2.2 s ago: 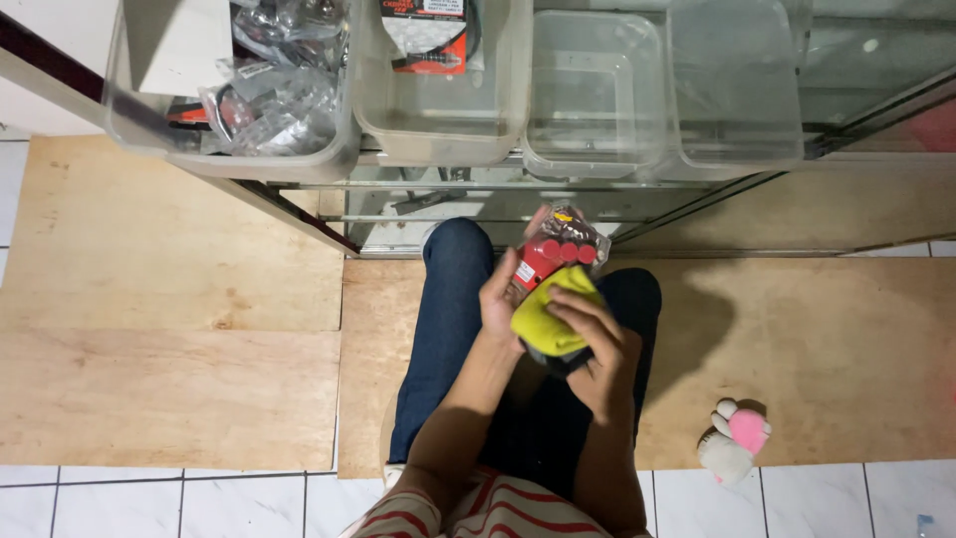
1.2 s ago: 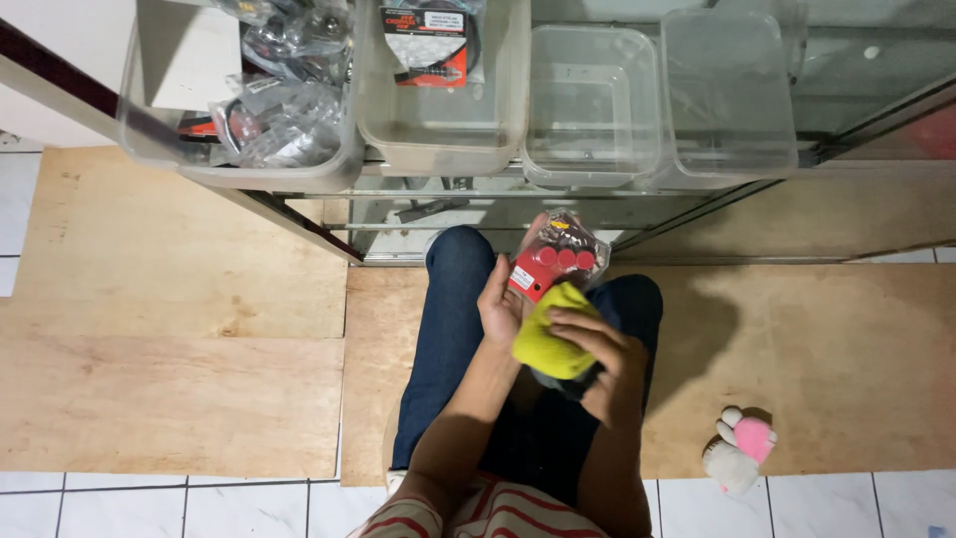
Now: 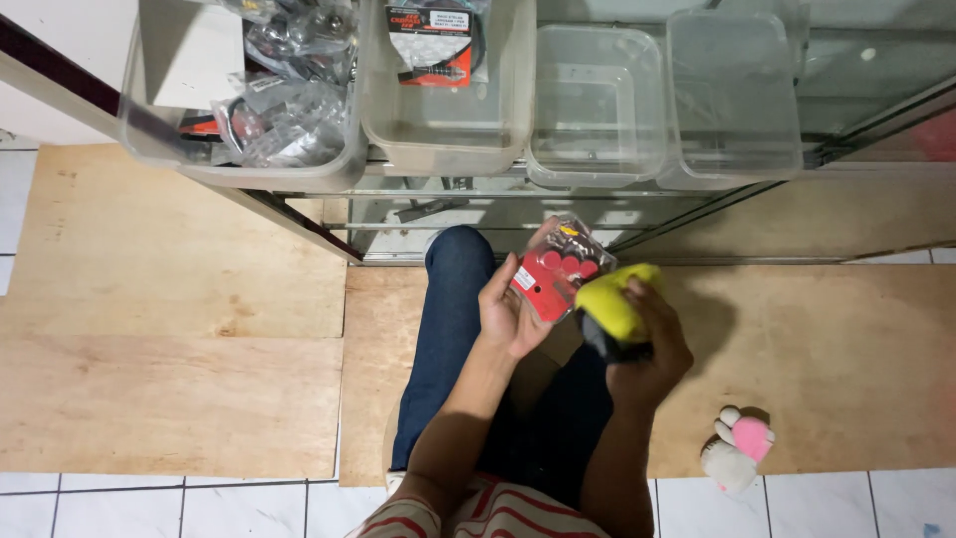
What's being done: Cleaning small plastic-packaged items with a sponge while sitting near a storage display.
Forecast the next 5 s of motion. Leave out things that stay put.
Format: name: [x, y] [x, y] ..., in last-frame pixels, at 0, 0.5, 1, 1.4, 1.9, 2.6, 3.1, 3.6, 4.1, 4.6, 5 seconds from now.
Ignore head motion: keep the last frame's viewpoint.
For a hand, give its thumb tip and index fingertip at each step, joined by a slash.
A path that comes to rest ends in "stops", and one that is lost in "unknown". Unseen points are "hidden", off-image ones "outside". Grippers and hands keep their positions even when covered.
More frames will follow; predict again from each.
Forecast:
clear blister pack with red card and red round parts: [562, 267] [558, 267] [558, 267] [570, 268] [569, 267] [582, 280] [577, 278] [586, 281] [588, 283] [577, 275] [582, 285]
yellow and dark grey cleaning sponge cloth: [615, 311] [609, 315] [591, 317] [555, 329] [547, 326] [633, 319] [623, 323] [563, 350] [526, 352] [569, 328] [645, 318]
left hand: [510, 252]/[555, 220] [506, 253]/[549, 221] [498, 249]/[550, 220] [517, 254]/[566, 223] [502, 251]/[568, 221] [503, 271]/[577, 225] [492, 263]/[571, 222] [523, 267]/[581, 229] [527, 273]/[574, 230] [523, 271]/[567, 228] [523, 272]/[576, 230]
right hand: [614, 315]/[618, 293] [605, 319]/[613, 298] [589, 323]/[595, 300] [567, 345]/[564, 311] [562, 336]/[561, 311] [638, 316]/[656, 302] [647, 325]/[648, 307] [568, 356]/[580, 340] [543, 360]/[539, 335] [572, 339]/[575, 314] [648, 317]/[667, 301]

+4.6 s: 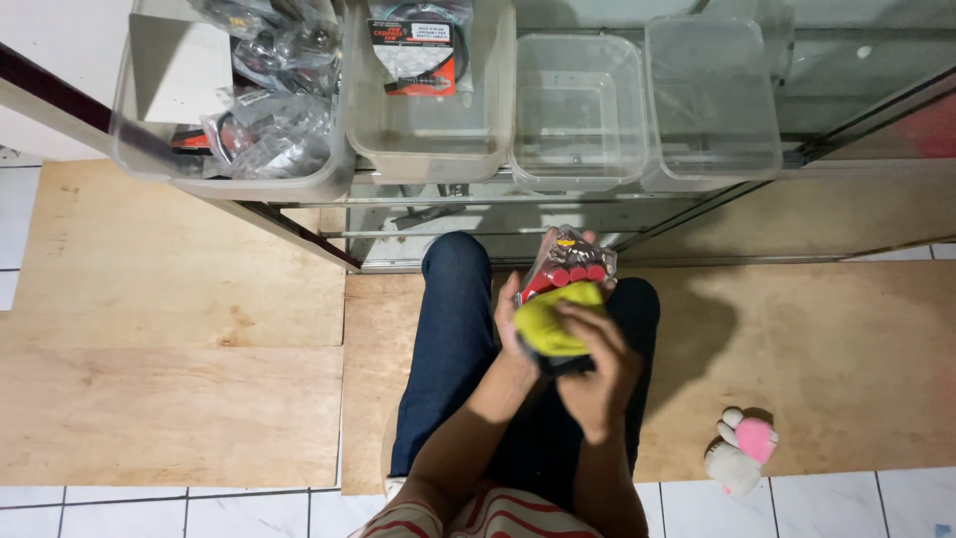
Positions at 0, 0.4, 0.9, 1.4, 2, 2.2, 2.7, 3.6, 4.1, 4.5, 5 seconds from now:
yellow and dark grey cleaning sponge cloth: [559, 327] [634, 316] [631, 318] [622, 320] [610, 320] [620, 314] [608, 317] [554, 354] [543, 354] [550, 331] [577, 317]
left hand: [512, 273]/[556, 229] [511, 274]/[564, 231] [507, 275]/[563, 231] [508, 275]/[568, 228] [531, 290]/[582, 242] [521, 284]/[576, 239] [514, 283]/[561, 231] [509, 276]/[563, 234] [507, 272]/[565, 230] [499, 273]/[569, 234] [492, 269]/[565, 232]
right hand: [562, 338]/[564, 314] [637, 315]/[655, 299] [630, 319]/[648, 297] [606, 317]/[640, 297] [608, 322]/[628, 301] [605, 312]/[639, 294] [615, 336]/[627, 299] [562, 355]/[563, 331] [557, 361]/[549, 337] [553, 346]/[564, 319] [569, 323]/[590, 301]

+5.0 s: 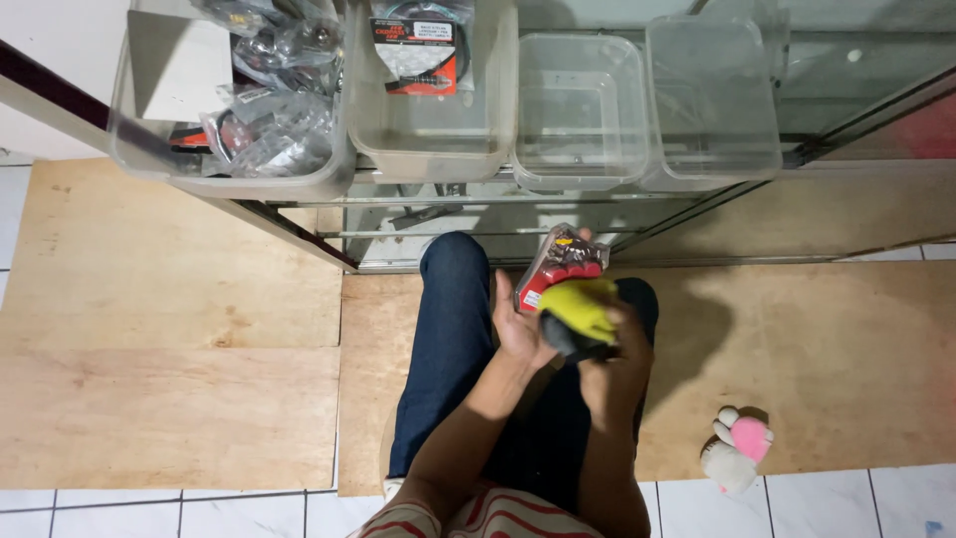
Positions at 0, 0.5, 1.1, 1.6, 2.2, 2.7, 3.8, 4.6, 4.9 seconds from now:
clear blister pack with red card and red round parts: [562, 272] [566, 277] [571, 271] [580, 288] hidden hidden [562, 283] stops
yellow and dark grey cleaning sponge cloth: [580, 317] [610, 308] [594, 311] [636, 301] [608, 318] [594, 319] [626, 301] [561, 325] [568, 353]
left hand: [495, 268]/[567, 232] [501, 265]/[569, 229] [508, 268]/[569, 226] [548, 302]/[592, 265] [546, 314]/[573, 308] [541, 293]/[579, 299] [528, 291]/[571, 252] [496, 281]/[568, 241] [480, 271]/[564, 234]
right hand: [571, 324]/[592, 301] [600, 311]/[628, 293] [599, 317]/[622, 297] [637, 314]/[654, 291] [623, 323]/[632, 308] [595, 323]/[605, 310] [611, 296]/[639, 293] [557, 341]/[572, 331] [557, 369]/[574, 347]

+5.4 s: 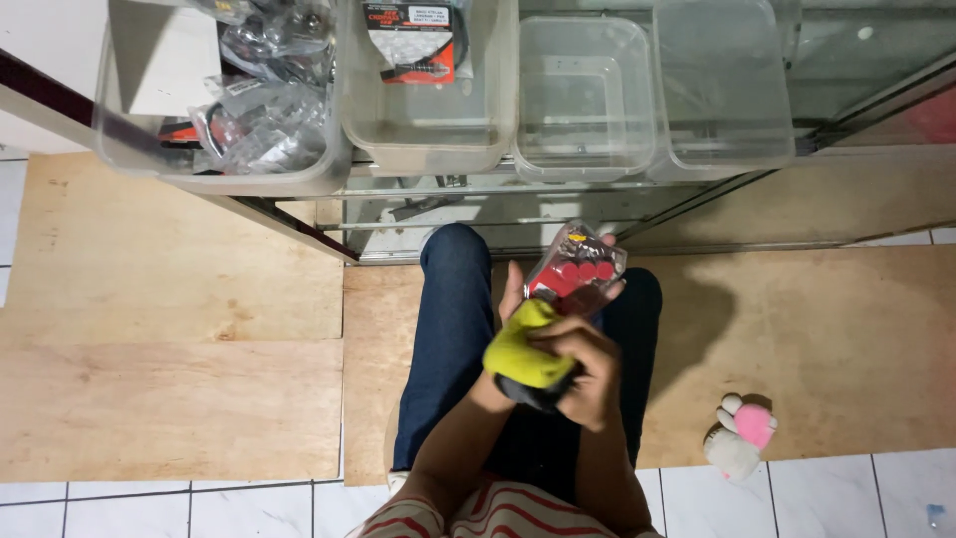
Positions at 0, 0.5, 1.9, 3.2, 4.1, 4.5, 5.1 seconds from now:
yellow and dark grey cleaning sponge cloth: [530, 356] [525, 355] [604, 336] [646, 322] [539, 359] [575, 323] [566, 322]
left hand: [508, 260]/[581, 231] [512, 261]/[568, 224] [514, 263]/[576, 231] [532, 279]/[604, 238] [530, 277]/[600, 238] [523, 281]/[587, 244] [524, 282]/[583, 261]
right hand: [528, 362]/[542, 347] [531, 356]/[543, 336] [573, 330]/[578, 312] [654, 313]/[651, 304] [564, 370]/[553, 340] [570, 330]/[594, 321] [564, 331]/[589, 318]

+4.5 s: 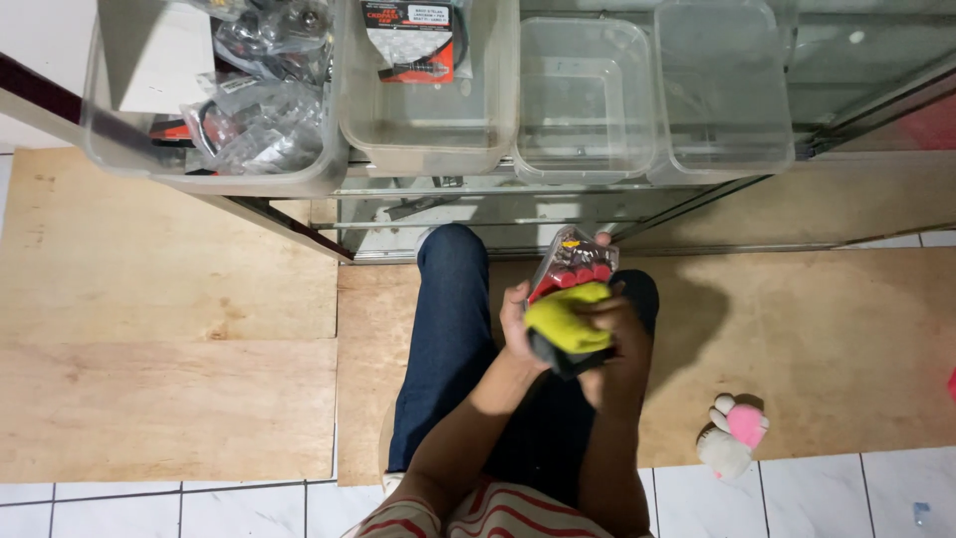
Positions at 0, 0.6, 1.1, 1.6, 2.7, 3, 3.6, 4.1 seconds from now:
clear blister pack with red card and red round parts: [572, 273] [574, 271] [582, 279] [598, 289] [581, 315] [595, 302] [584, 317] [589, 301]
yellow and dark grey cleaning sponge cloth: [569, 327] [561, 326] [615, 322] [641, 331] [649, 322] [666, 309] [653, 325] [654, 305]
left hand: [518, 285]/[582, 248] [518, 285]/[577, 265] [536, 288]/[579, 230] [549, 301]/[600, 258] [569, 323]/[625, 283] [559, 323]/[614, 279] [572, 325]/[628, 285] [558, 314]/[611, 272]
right hand: [565, 335]/[589, 325] [558, 335]/[584, 322] [627, 317]/[626, 309] [677, 324]/[662, 317] [661, 329]/[671, 318] [660, 313]/[683, 295] [701, 337]/[688, 319] [652, 316]/[667, 299]

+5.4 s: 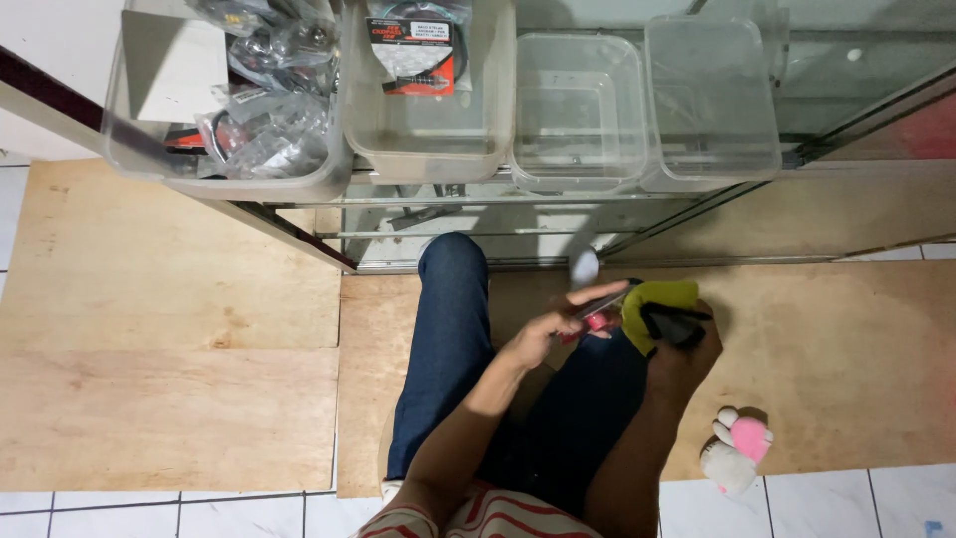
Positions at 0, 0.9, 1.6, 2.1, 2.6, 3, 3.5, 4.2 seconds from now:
clear blister pack with red card and red round parts: [596, 312] [588, 294] [568, 291] [562, 285] [589, 298] [571, 287] [569, 295] [571, 297]
yellow and dark grey cleaning sponge cloth: [660, 315] [552, 353] [625, 322] [624, 329] [548, 366] [583, 338] [632, 334] [633, 329]
left hand: [568, 328]/[619, 288] [512, 266]/[604, 263] [531, 301]/[577, 239] [506, 280]/[556, 228] [523, 282]/[582, 244] [519, 290]/[566, 241] stops
right hand: [657, 325]/[678, 299] [569, 371]/[561, 336] [640, 318]/[646, 326] [623, 329]/[634, 321] [558, 352]/[575, 340] [594, 343]/[607, 338] [633, 328]/[645, 331] [644, 322]/[652, 327]

